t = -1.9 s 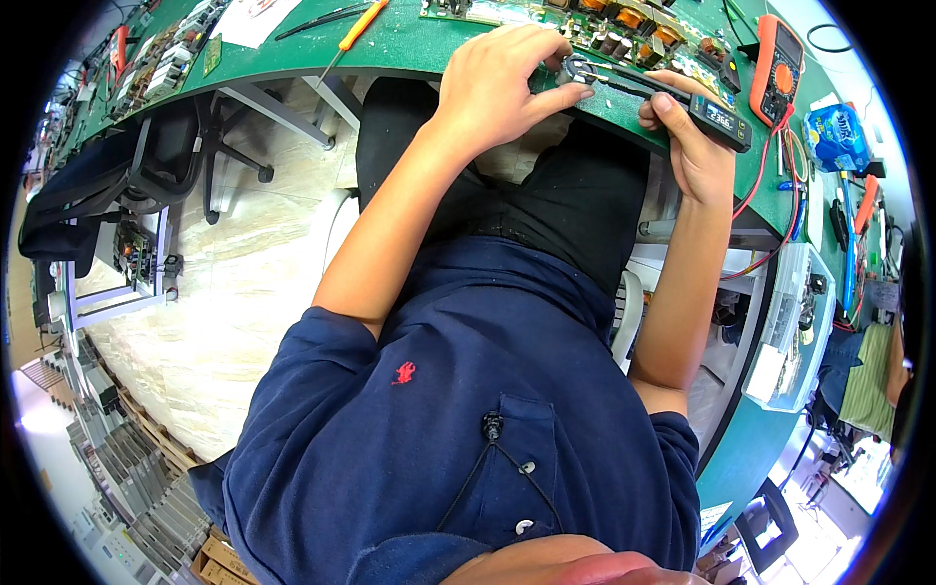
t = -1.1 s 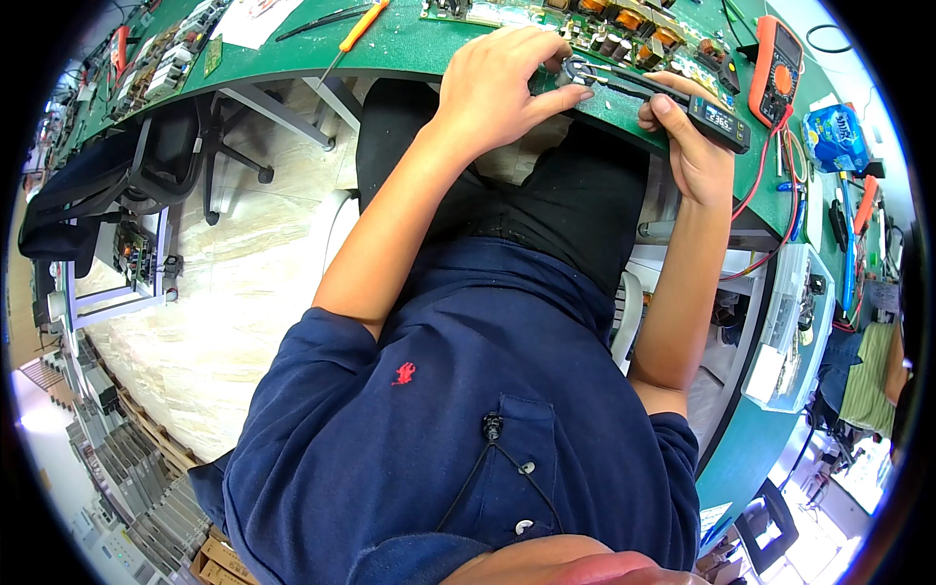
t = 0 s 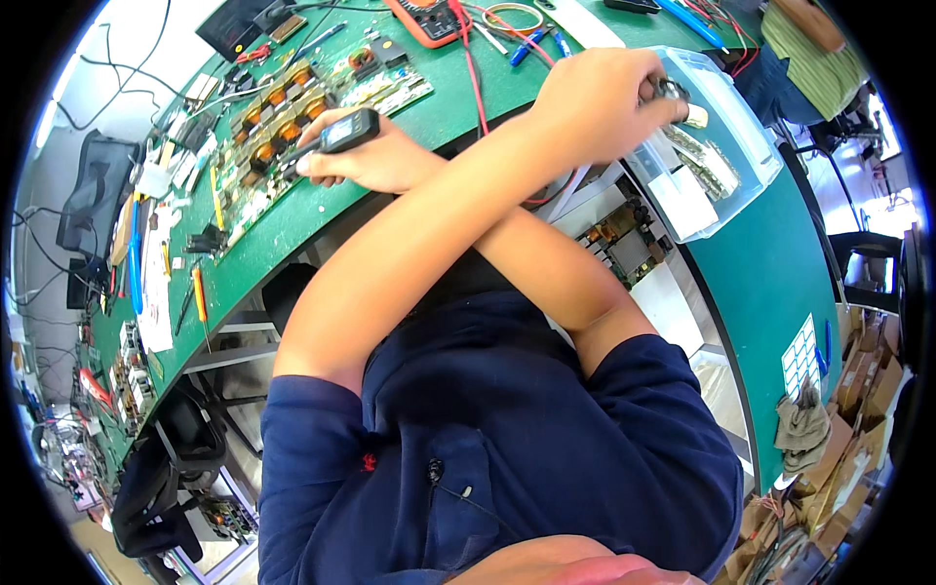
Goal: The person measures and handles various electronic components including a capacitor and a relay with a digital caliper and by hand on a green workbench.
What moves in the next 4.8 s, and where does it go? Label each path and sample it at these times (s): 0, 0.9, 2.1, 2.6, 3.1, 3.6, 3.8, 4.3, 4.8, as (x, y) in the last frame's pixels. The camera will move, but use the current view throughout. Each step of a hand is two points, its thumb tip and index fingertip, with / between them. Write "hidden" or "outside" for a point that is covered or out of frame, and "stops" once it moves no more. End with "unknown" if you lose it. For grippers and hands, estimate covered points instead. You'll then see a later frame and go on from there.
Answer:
black digital tweezer meter: (339, 136) (349, 138) (356, 161) (353, 157) (354, 157) (355, 149) (357, 147) (364, 133) (364, 134)
black cylindrical capacitor: (667, 97) (562, 232) (238, 97) hidden hidden hidden hidden hidden hidden
black cylindrical capacitor: hidden hidden hidden hidden (222, 114) (210, 137) (199, 144) (276, 226) hidden
left hand: (672, 116)/(647, 87) (584, 244)/(603, 180) (228, 111)/(242, 84) (230, 120)/(225, 98) (226, 129)/(225, 111) (210, 136)/(202, 134) (205, 160)/(200, 140) (286, 227)/(263, 223) (276, 218)/(268, 224)
right hand: (295, 172)/(295, 160) (307, 168)/(307, 150) (313, 193)/(311, 169) (313, 187)/(310, 164) (313, 187)/(310, 164) (316, 179)/(316, 157) (319, 168)/(319, 147) (320, 150)/(319, 132) (323, 150)/(322, 134)

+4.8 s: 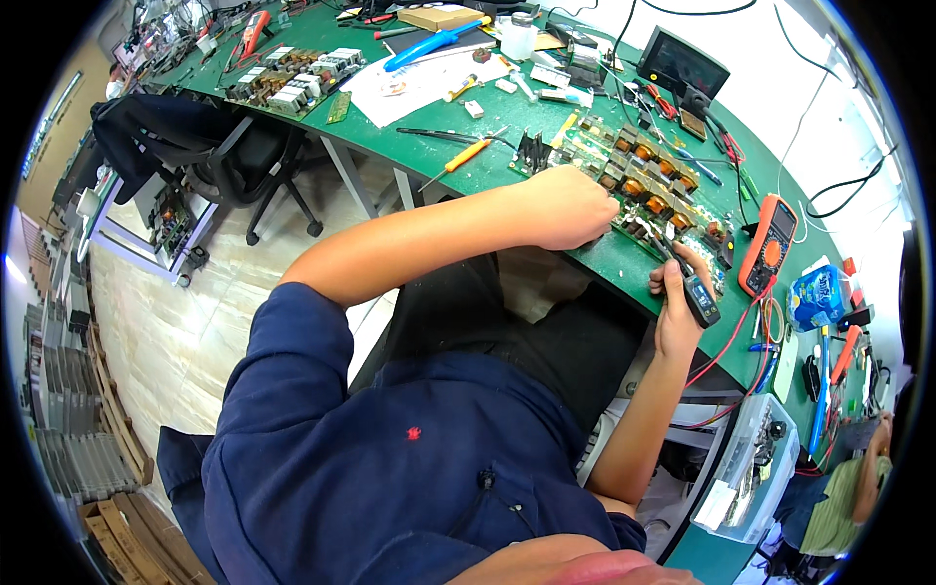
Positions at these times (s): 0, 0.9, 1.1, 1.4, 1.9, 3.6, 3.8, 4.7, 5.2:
left hand: (595, 227)/(584, 219) (597, 240)/(580, 228) (597, 240)/(583, 230) (602, 241)/(592, 230) (601, 262)/(593, 233) stops
right hand: (672, 260)/(675, 246) (673, 261)/(676, 246) (673, 261)/(676, 246) (673, 261)/(677, 246) (671, 269)/(669, 251) (656, 274)/(658, 254) stops

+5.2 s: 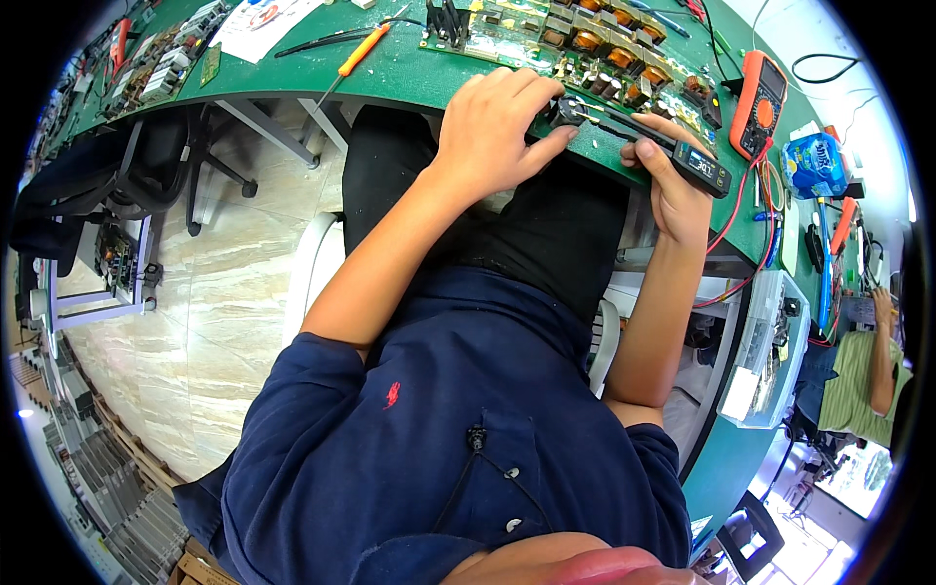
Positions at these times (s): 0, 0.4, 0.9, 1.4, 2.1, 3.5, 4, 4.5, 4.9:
black digital tweezer meter: (686, 159) (687, 160) (687, 161) (687, 161) (714, 171) (678, 146) (686, 169) (687, 169) (706, 176)
black cylindrical capacitor: (566, 113) (567, 113) (567, 112) (569, 113) (572, 116) hidden outside hidden hidden

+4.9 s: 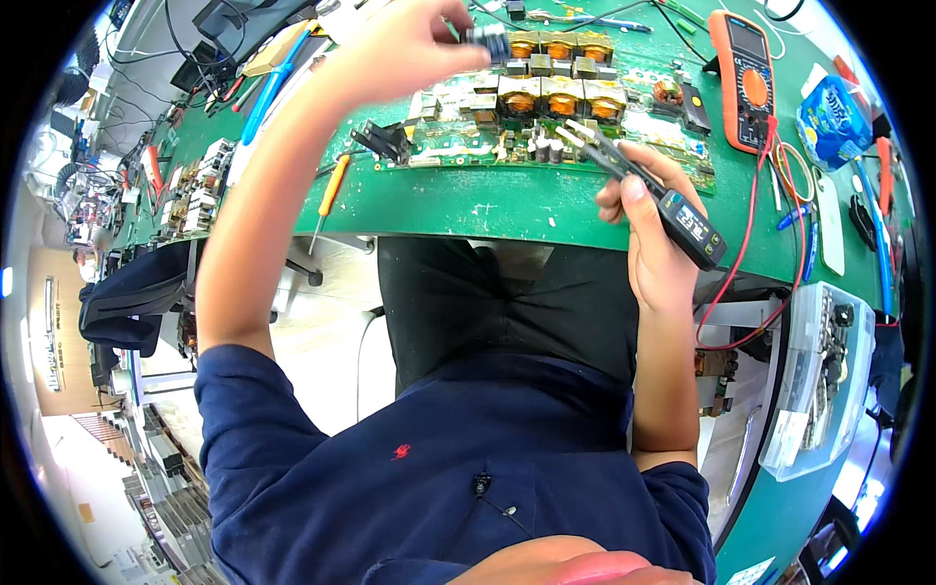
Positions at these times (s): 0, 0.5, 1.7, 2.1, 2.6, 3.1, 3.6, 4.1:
black digital tweezer meter: (679, 218) (639, 206) (640, 199) (646, 210) (661, 210) (673, 219) (655, 218) (653, 215)
black cylindrical capacitor: (487, 44) (511, 178) (504, 193) (509, 203) (515, 205) (519, 196) stops
left hand: (476, 61)/(459, 35) (511, 199)/(492, 168) (495, 175)/(480, 168) (492, 185)/(477, 181) (516, 192)/(487, 181) (523, 218)/(497, 184) stops
right hand: (622, 182)/(621, 147) (587, 179)/(591, 144) (590, 181)/(590, 147) (593, 184)/(592, 150) (611, 179)/(608, 142) (614, 197)/(612, 158) (596, 208)/(591, 177) (598, 205)/(591, 175)

